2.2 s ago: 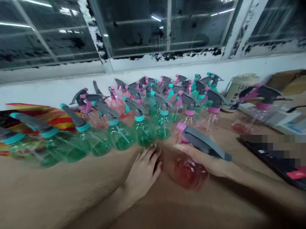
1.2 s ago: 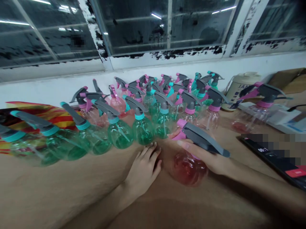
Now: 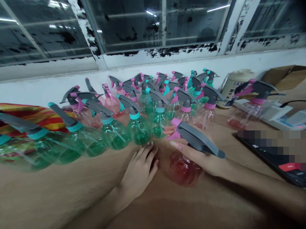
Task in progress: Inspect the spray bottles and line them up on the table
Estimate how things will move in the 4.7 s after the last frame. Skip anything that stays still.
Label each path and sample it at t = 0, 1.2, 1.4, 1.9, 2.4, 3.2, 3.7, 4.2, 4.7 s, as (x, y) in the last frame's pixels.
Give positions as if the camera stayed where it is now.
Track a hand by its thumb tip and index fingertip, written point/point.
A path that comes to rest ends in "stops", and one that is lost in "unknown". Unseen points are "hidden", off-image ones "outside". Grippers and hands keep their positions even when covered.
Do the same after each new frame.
pink spray bottle with grey trigger head: (186, 160) (188, 166) (188, 165) (217, 167) (236, 127) (223, 112) stops
pale pink spray bottle with grey trigger head: (249, 111) (249, 111) (249, 111) (249, 111) (249, 111) (249, 111) (249, 111) (266, 110) (290, 109)
left hand: (156, 160)/(158, 150) (155, 160)/(158, 150) (155, 160)/(158, 150) (155, 159)/(158, 150) (155, 158)/(157, 149) (154, 158)/(158, 147) (151, 158)/(159, 147) (148, 156)/(155, 145) (154, 154)/(159, 140)
right hand: (171, 144)/(171, 139) (169, 159)/(169, 144) (174, 163)/(179, 160) (218, 169)/(211, 153) (237, 121)/(235, 119) (223, 103)/(228, 99) (251, 107)/(251, 103) unknown

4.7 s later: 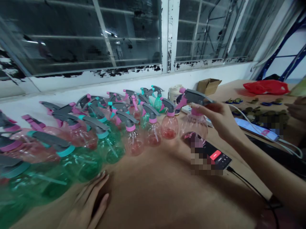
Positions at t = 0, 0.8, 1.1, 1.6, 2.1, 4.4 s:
pale pink spray bottle with grey trigger head: (194, 123) (112, 211) (106, 207) (111, 203) (112, 204) (109, 208)
left hand: (104, 194)/(109, 173) (108, 201)/(111, 188) stops
right hand: (194, 107)/(192, 109) (95, 206)/(104, 182) (96, 195)/(92, 168) (99, 195)/(89, 171) (93, 193)/(98, 191) (84, 201)/(80, 195)

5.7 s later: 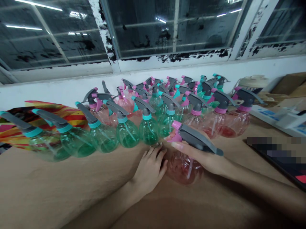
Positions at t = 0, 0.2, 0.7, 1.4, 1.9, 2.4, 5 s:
left hand: (165, 160)/(167, 151) (166, 160)/(167, 152) (165, 161)/(166, 151) (165, 160)/(167, 152) (165, 160)/(167, 151) (164, 160)/(166, 152) (26, 182)/(33, 175)
right hand: (173, 145)/(171, 140) (180, 143)/(178, 147) (173, 148)/(167, 136) (173, 149)/(170, 147) (176, 163)/(170, 143) unknown

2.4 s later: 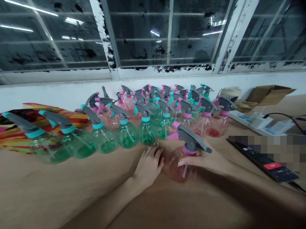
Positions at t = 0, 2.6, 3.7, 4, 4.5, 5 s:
green spray bottle with grey trigger head: (47, 144) (47, 144) (38, 194) (32, 225) (188, 178) (191, 163)
left hand: (162, 158)/(163, 151) (30, 181)/(34, 175) unknown

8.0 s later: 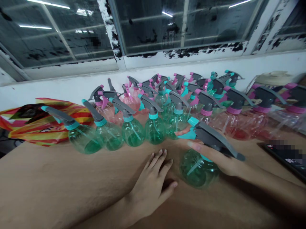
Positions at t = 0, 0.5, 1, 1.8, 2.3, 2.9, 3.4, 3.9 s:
green spray bottle with grey trigger head: (200, 162) (200, 164) (201, 166) (204, 171) (202, 172) (201, 172) (203, 176) (201, 178)

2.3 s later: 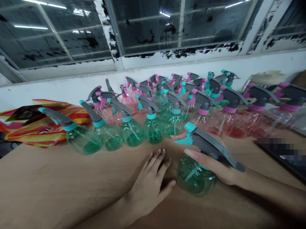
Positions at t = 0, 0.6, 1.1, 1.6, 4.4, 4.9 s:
green spray bottle with grey trigger head: (198, 170) (198, 169) (199, 174) (197, 175) (51, 142) (51, 142)
green spray bottle with grey trigger head: (80, 136) (80, 136) (80, 136) (80, 136) (102, 198) (194, 195)
left hand: (173, 182)/(171, 160) (173, 182)/(171, 160) (173, 183)/(172, 161) (173, 182)/(172, 161) (110, 219)/(109, 176) (203, 224)/(182, 167)
right hand: (185, 152)/(178, 140) (186, 152)/(181, 143) (186, 158)/(182, 152) (187, 161)/(177, 144) (86, 203)/(108, 174) (181, 180)/(172, 154)

